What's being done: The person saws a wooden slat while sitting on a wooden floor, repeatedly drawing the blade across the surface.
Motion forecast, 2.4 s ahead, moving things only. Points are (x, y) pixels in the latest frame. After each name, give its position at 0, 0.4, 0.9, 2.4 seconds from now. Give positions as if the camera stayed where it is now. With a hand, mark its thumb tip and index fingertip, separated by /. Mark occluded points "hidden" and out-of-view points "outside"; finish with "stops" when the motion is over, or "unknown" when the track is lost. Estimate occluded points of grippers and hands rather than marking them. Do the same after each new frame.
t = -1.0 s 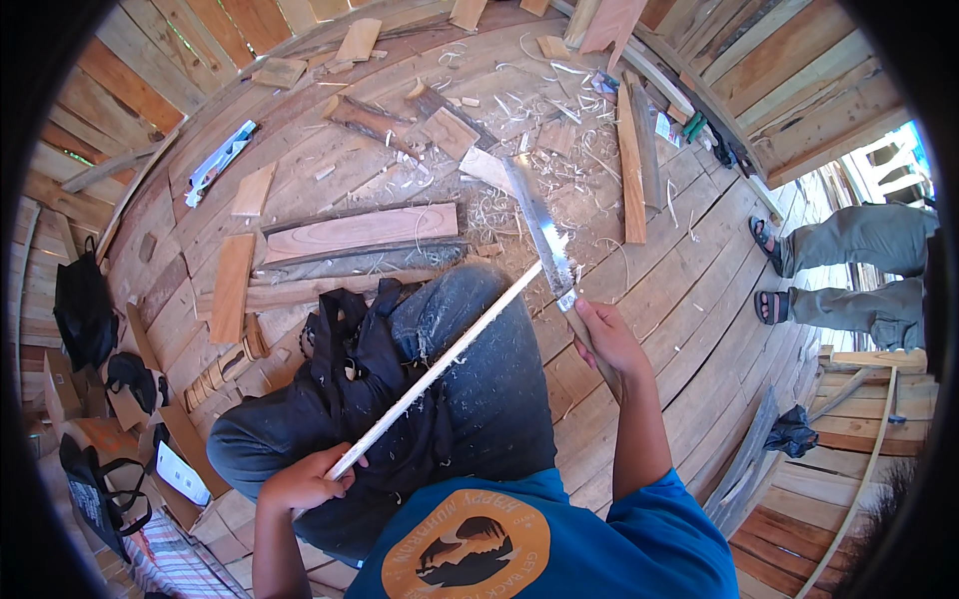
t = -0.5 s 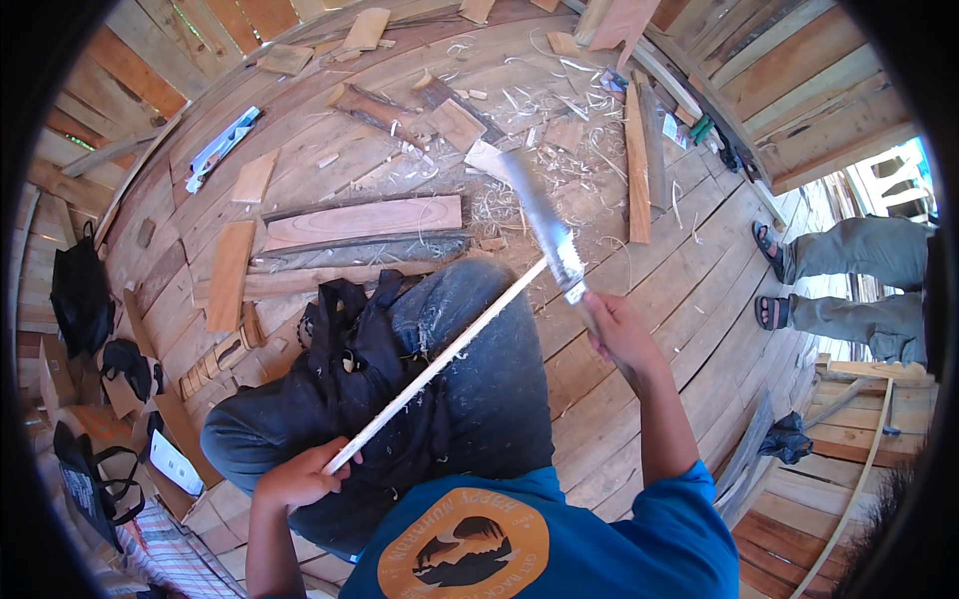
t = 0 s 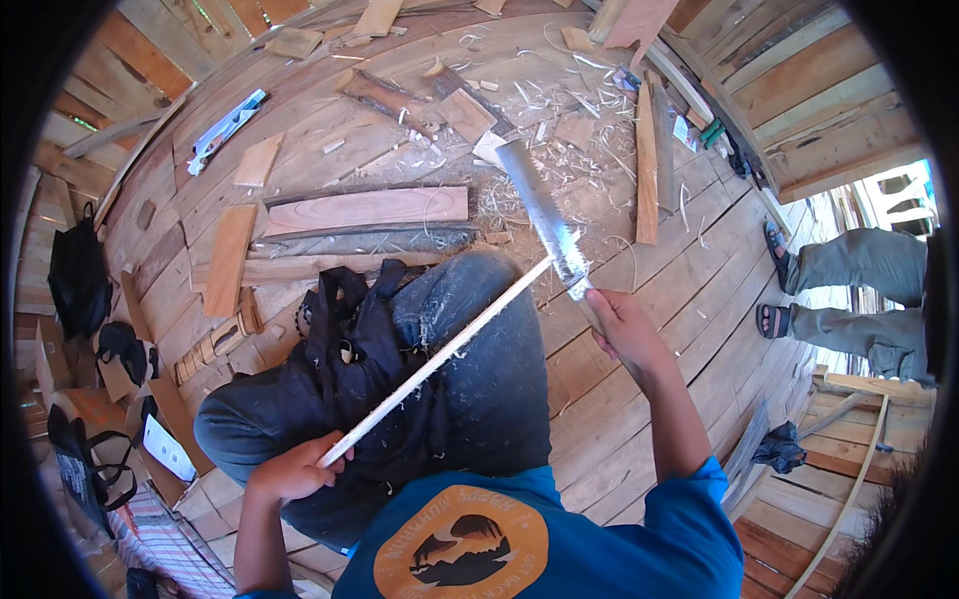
long metal blade with wooden handle: (562, 249) (591, 229) (565, 249) (519, 279)
thin pale wooden slat: (437, 359) (449, 350) (456, 345) (455, 346)
right hand: (595, 290)/(588, 311) (601, 285)/(592, 304) (596, 285)/(590, 307) (574, 297)/(580, 320)

